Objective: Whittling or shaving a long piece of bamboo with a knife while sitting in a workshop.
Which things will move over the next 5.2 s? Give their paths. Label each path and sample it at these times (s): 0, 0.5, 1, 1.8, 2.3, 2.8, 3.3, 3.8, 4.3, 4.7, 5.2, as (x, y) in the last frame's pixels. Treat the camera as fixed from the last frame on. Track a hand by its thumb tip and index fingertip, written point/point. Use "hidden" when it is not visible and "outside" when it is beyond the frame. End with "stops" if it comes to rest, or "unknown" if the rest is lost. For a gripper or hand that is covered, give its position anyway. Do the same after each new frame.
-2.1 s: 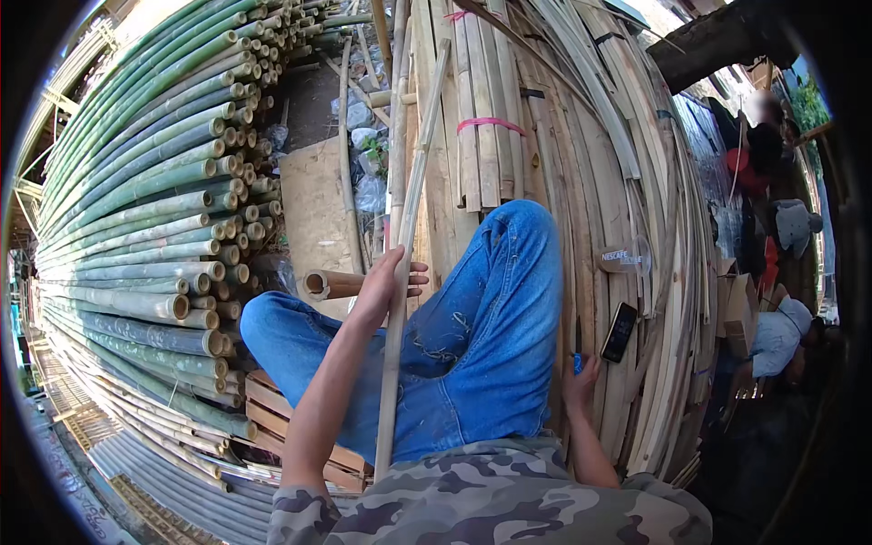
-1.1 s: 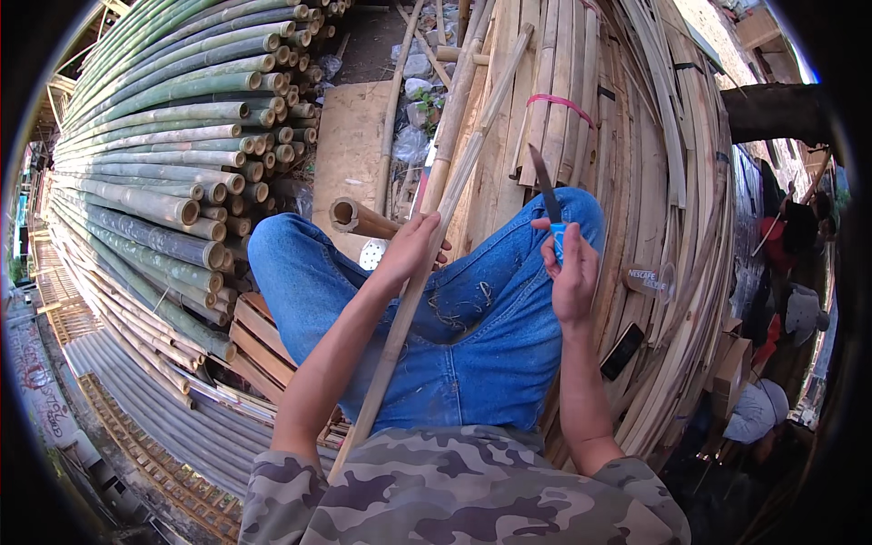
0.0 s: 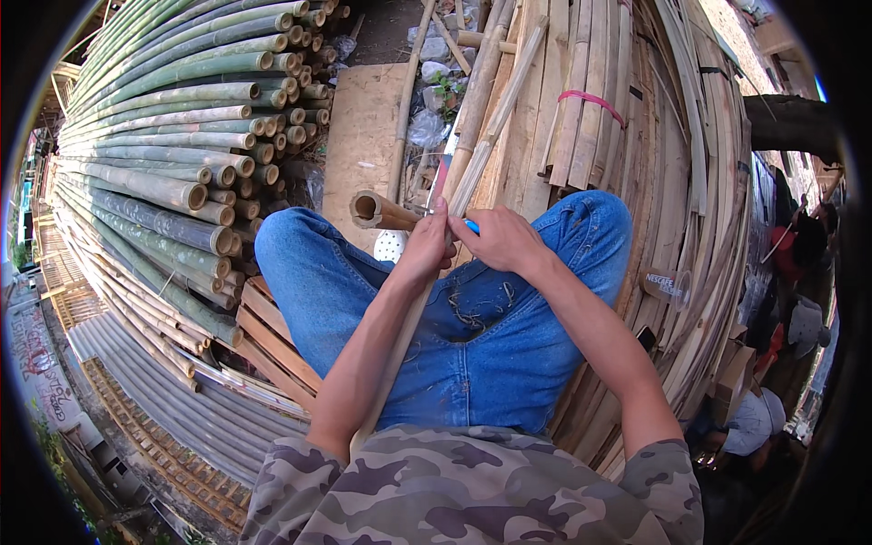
long split bamboo strip: (440, 238) (440, 237) (429, 236) (429, 241) (468, 241) (458, 217) (468, 225) (468, 223) (475, 228) (474, 239) (457, 212)
knife with blue handle: (458, 221) (475, 214) (456, 223) (457, 231) (484, 214) (484, 197) (482, 201) (611, 118) stops
left hand: (442, 196)/(454, 231) (432, 195)/(455, 210) (431, 209)/(446, 221) (420, 252)/(434, 242) (465, 245)/(467, 261) (450, 235)/(458, 247) (461, 237)/(464, 251) (463, 235)/(473, 244) (483, 231)/(484, 237) (488, 229)/(482, 242) (479, 195)/(478, 197)
right hand: (453, 223)/(472, 235) (483, 224)/(487, 233) (456, 226)/(479, 234) (463, 246)/(483, 243) (483, 221)/(496, 227) (481, 207)/(499, 220) (480, 212)/(494, 221) (575, 139)/(621, 141) (566, 133)/(614, 126) (565, 129)/(609, 129) (566, 132)/(612, 134)

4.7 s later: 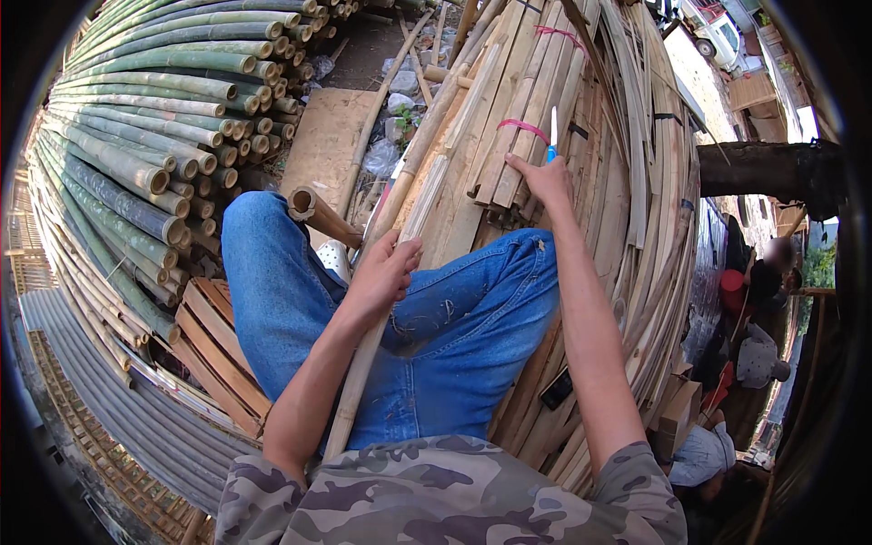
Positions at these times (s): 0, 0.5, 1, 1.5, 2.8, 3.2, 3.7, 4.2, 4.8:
long split bamboo strip: (405, 245) (390, 214) (415, 235) (405, 228) (396, 272) stops
knife with blue handle: (553, 143) (550, 147) (554, 155) (438, 214) (408, 269) (409, 270) (410, 268) (410, 265) (404, 272)
left hand: (419, 237)/(412, 250) (412, 200)/(411, 205) (422, 236)/(420, 243) (397, 245)/(402, 255) (389, 261)/(409, 280) (388, 260)/(407, 281) (393, 256)/(408, 279) (392, 256)/(409, 271) (397, 259)/(402, 289)
right hand: (506, 159)/(551, 164) (506, 161)/(553, 167) (512, 159)/(549, 176) (435, 230)/(446, 230) (411, 278)/(429, 290) (413, 278)/(428, 287) (412, 278)/(433, 285) (417, 277)/(431, 278) (404, 277)/(431, 290)

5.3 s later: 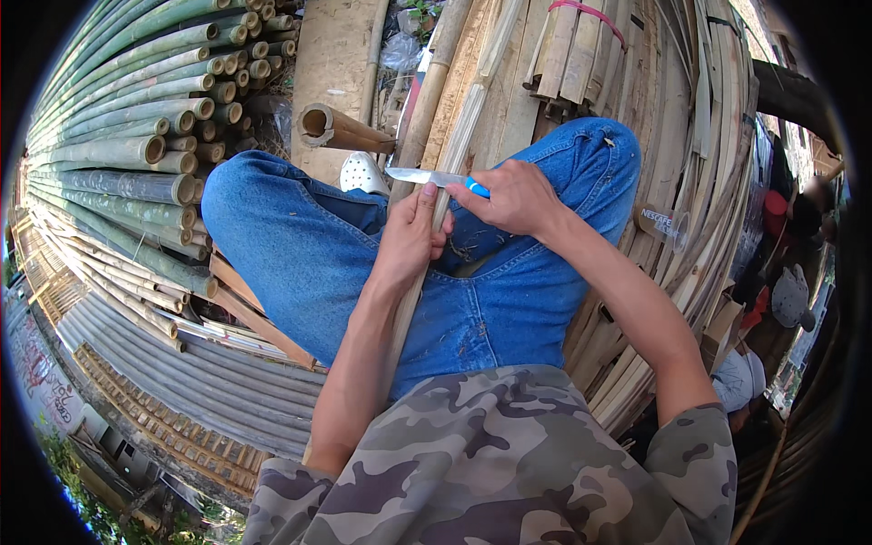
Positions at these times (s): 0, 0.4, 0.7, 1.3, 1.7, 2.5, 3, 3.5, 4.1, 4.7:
long split bamboo strip: (441, 193) (442, 196) (441, 198) (435, 177) (445, 189) (454, 194) (446, 178) (445, 189) (438, 205) (442, 191)
knife with blue handle: (454, 181) (456, 184) (456, 187) (447, 174) (457, 185) (461, 190) (453, 178) (463, 159) (482, 146) (481, 102)
left hand: (430, 180)/(451, 212) (431, 184)/(453, 215) (430, 182)/(456, 201) (428, 173)/(448, 200) (442, 182)/(453, 202) (443, 182)/(459, 208) (436, 177)/(454, 197) (435, 175)/(457, 198) (445, 216)/(446, 234) (440, 201)/(434, 229)
right hand: (452, 192)/(478, 198) (457, 196)/(479, 206) (455, 196)/(468, 210) (448, 189)/(481, 198) (454, 193)/(483, 200) (460, 196)/(489, 203) (451, 189)/(474, 196) (453, 176)/(481, 187) (483, 155)/(488, 164) (484, 102)/(490, 128)

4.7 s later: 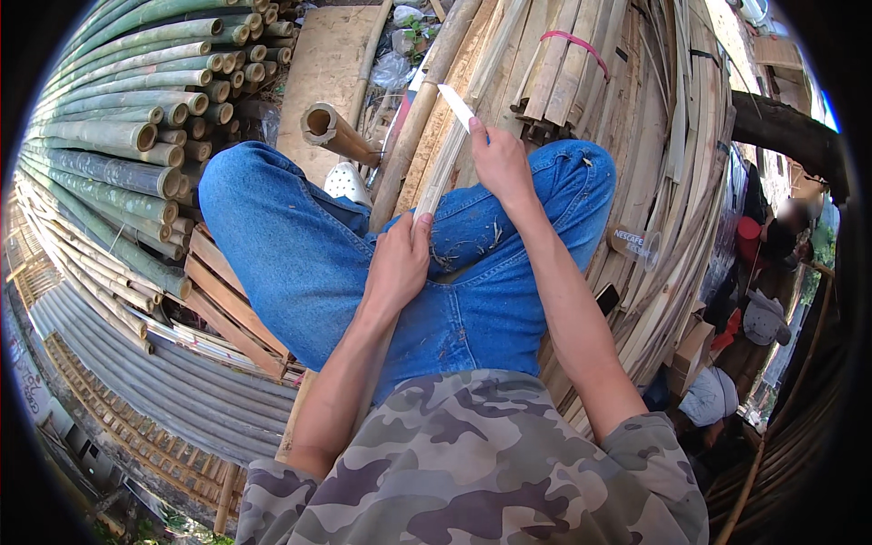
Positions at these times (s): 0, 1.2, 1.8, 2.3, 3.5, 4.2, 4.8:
knife with blue handle: (470, 121) (473, 102) (482, 125) (472, 105) (466, 104) (475, 111) (472, 125)
right hand: (474, 121)/(476, 146) (474, 100)/(475, 125) (483, 122)/(484, 150) (469, 104)/(481, 130) (470, 104)/(476, 132) (474, 111)/(479, 141) (470, 123)/(484, 153)

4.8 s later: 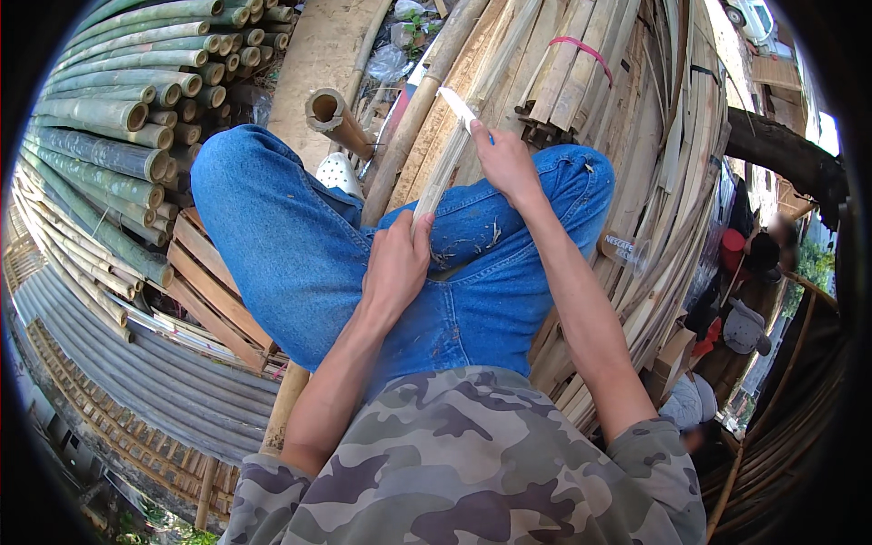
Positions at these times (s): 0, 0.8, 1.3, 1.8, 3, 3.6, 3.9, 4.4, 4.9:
long split bamboo strip: (428, 202) (428, 199) (428, 202) (429, 200) (429, 207) (423, 223) (405, 269) (395, 284) (397, 271)
knife with blue handle: (473, 123) (484, 99) (472, 118) (430, 189) (455, 160) (473, 163) (490, 170) (448, 213) (421, 269)
left hand: (428, 213)/(417, 234) (428, 210)/(417, 232) (429, 211)/(417, 236) (428, 210)/(419, 234) (428, 218)/(421, 243) (428, 241)/(416, 235) (390, 332)/(369, 291) (375, 355)/(366, 341) (383, 320)/(379, 308)
right hand: (472, 120)/(482, 151) (480, 96)/(494, 130) (475, 119)/(481, 148) (436, 181)/(444, 208) (458, 158)/(465, 188) (475, 162)/(475, 199) (495, 175)/(471, 185) (457, 232)/(451, 228) (421, 285)/(451, 285)

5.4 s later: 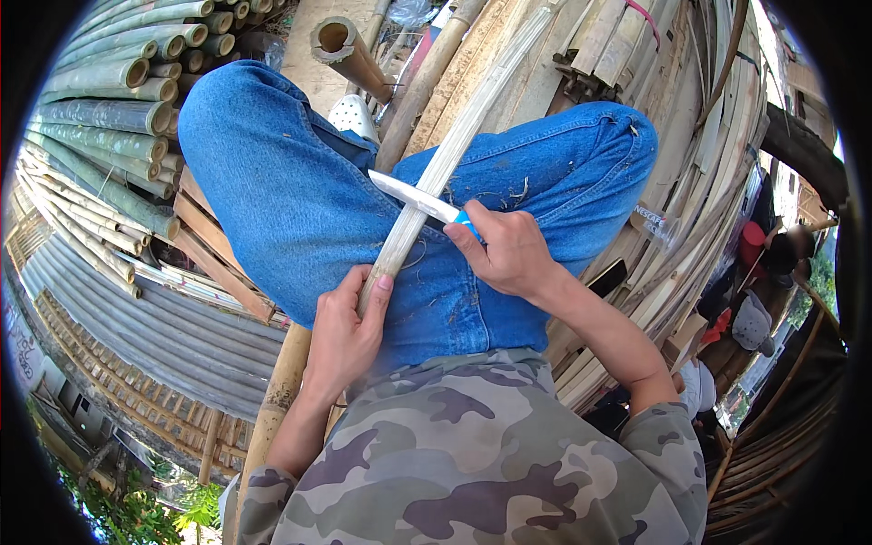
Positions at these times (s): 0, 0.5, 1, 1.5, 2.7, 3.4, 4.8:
long split bamboo strip: (416, 211) (424, 197) (430, 192) (429, 198) (426, 194) (437, 196) (459, 120)
knife with blue handle: (450, 214) (463, 181) (529, 87) (464, 175) (542, 53) (467, 182) (547, 66)
left hand: (387, 275)/(385, 281) (385, 272)/(381, 285) (379, 289)/(378, 301) (385, 285)/(379, 292) (357, 334)/(355, 339) (388, 297)/(375, 290) (463, 128)/(454, 111)
right hand: (443, 234)/(474, 238) (457, 197)/(491, 207) (522, 94)/(537, 125) (457, 186)/(493, 200) (535, 50)/(546, 82) (459, 200)/(490, 212) (516, 85)/(527, 89)

